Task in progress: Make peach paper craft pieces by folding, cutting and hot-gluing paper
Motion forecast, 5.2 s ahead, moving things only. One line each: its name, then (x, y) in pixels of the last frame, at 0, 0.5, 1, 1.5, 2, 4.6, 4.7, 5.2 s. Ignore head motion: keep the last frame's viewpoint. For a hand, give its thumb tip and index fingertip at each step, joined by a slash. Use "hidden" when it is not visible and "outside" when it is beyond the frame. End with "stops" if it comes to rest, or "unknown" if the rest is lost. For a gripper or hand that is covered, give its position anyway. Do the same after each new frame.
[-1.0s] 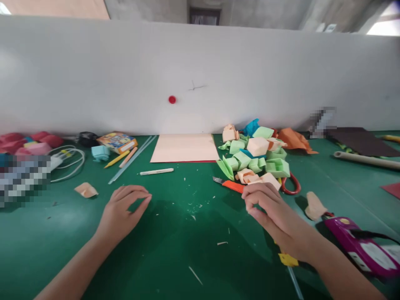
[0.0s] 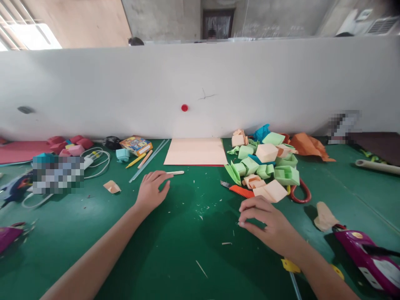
left hand: (167, 181)/(172, 178) (200, 159)/(198, 153) (199, 162)/(197, 156) (201, 160)/(198, 156) (201, 160)/(198, 156) (161, 181)/(166, 181) (178, 174)/(181, 176) (204, 157)/(203, 159)
right hand: (242, 221)/(242, 226) (254, 211)/(256, 223) (250, 206)/(250, 211) (250, 206)/(249, 215) (242, 210)/(240, 212) (282, 218)/(271, 218) (282, 218)/(268, 213) (262, 201)/(267, 175)

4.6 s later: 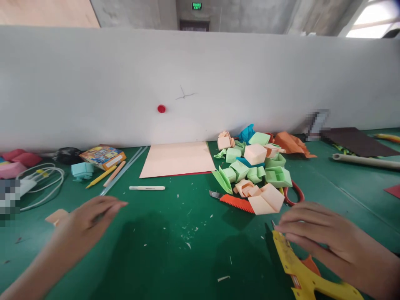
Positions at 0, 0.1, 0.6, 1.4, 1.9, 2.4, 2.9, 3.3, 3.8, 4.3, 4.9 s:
folded peach paper box: (266, 200) (266, 200) (262, 200) (262, 153) (252, 144) (242, 155) (241, 161) (238, 153) (241, 153) stops
peach paper sheet: (177, 159) (177, 159) (177, 159) (177, 159) (177, 159) (177, 159) (177, 159) (177, 159) (177, 156) (175, 154) (190, 237)
left hand: (132, 204)/(141, 203) (156, 192)/(161, 192) (189, 165)/(188, 168) (180, 165)/(181, 167) (186, 170)/(185, 167) (186, 171)/(185, 167) (187, 171)/(185, 167) (187, 171)/(185, 167) (184, 170)/(185, 167) (176, 157)/(176, 160) (189, 286)/(200, 282)
right hand: (289, 238)/(276, 239) (288, 237)/(271, 232) (260, 213)/(262, 182) (262, 166)/(262, 134) (249, 156)/(250, 132) (244, 164)/(242, 147) (245, 170)/(235, 154) (238, 161)/(233, 143) (255, 169)/(245, 152) (278, 224)/(260, 203) (282, 232)/(270, 203)

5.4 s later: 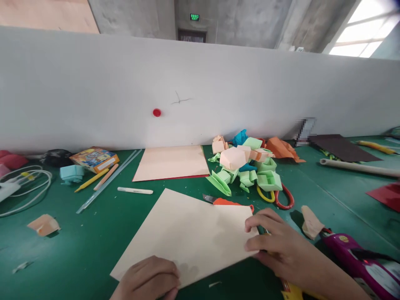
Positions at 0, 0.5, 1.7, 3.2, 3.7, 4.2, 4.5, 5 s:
peach paper sheet: (188, 236) (185, 241) (176, 262) (190, 258) (191, 261) stops
right hand: (256, 247)/(249, 255) (251, 257)/(255, 267) outside/(239, 293) (244, 297)/(231, 294) (245, 297)/(231, 294) (246, 298)/(231, 295) (247, 297)/(231, 293) (247, 297)/(231, 291)

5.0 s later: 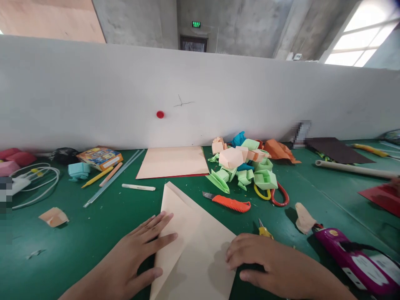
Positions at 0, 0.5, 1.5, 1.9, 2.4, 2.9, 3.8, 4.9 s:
peach paper sheet: (191, 247) (190, 248) (193, 257) stops
left hand: (164, 271)/(177, 235) (167, 282)/(181, 237) (180, 274)/(192, 235) (180, 268)/(193, 234) (179, 269)/(193, 235) (177, 270)/(191, 235) (182, 260)/(192, 228) (179, 255)/(191, 227)
right hand: (241, 280)/(228, 275) (237, 275)/(226, 275) (200, 288)/(186, 251) (204, 280)/(190, 247) (205, 280)/(189, 250) (206, 283)/(188, 251) (202, 285)/(189, 251) (204, 272)/(193, 250)

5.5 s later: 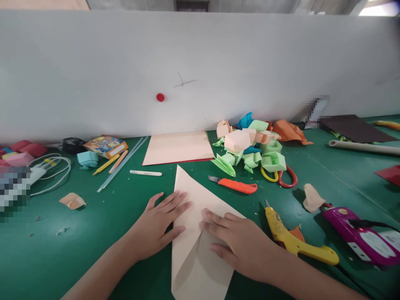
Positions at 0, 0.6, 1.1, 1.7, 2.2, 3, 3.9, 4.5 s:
left hand: (182, 226)/(193, 203) (181, 200)/(188, 184) (183, 194)/(189, 180) (184, 195)/(191, 181) (179, 183)/(188, 174) (175, 181)/(185, 169) (183, 200)/(187, 171) (181, 208)/(189, 173)
right hand: (211, 246)/(200, 226) (214, 245)/(200, 226) (217, 234)/(204, 224) stops

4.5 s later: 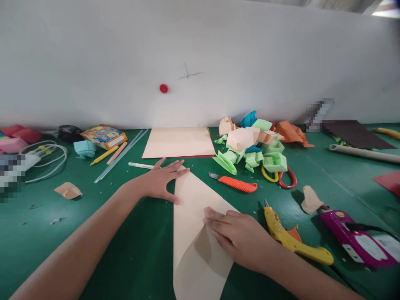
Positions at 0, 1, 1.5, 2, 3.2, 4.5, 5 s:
left hand: (180, 203)/(189, 169) (182, 196)/(191, 178) (194, 209)/(202, 185) (185, 219)/(198, 180) (189, 195)/(193, 171) (190, 191)/(193, 171) (194, 192)/(194, 171)
right hand: (215, 231)/(201, 223) (215, 230)/(202, 222) (216, 231)/(203, 223) (215, 233)/(202, 223) (216, 232)/(203, 224) outside/(167, 283) outside/(167, 283)

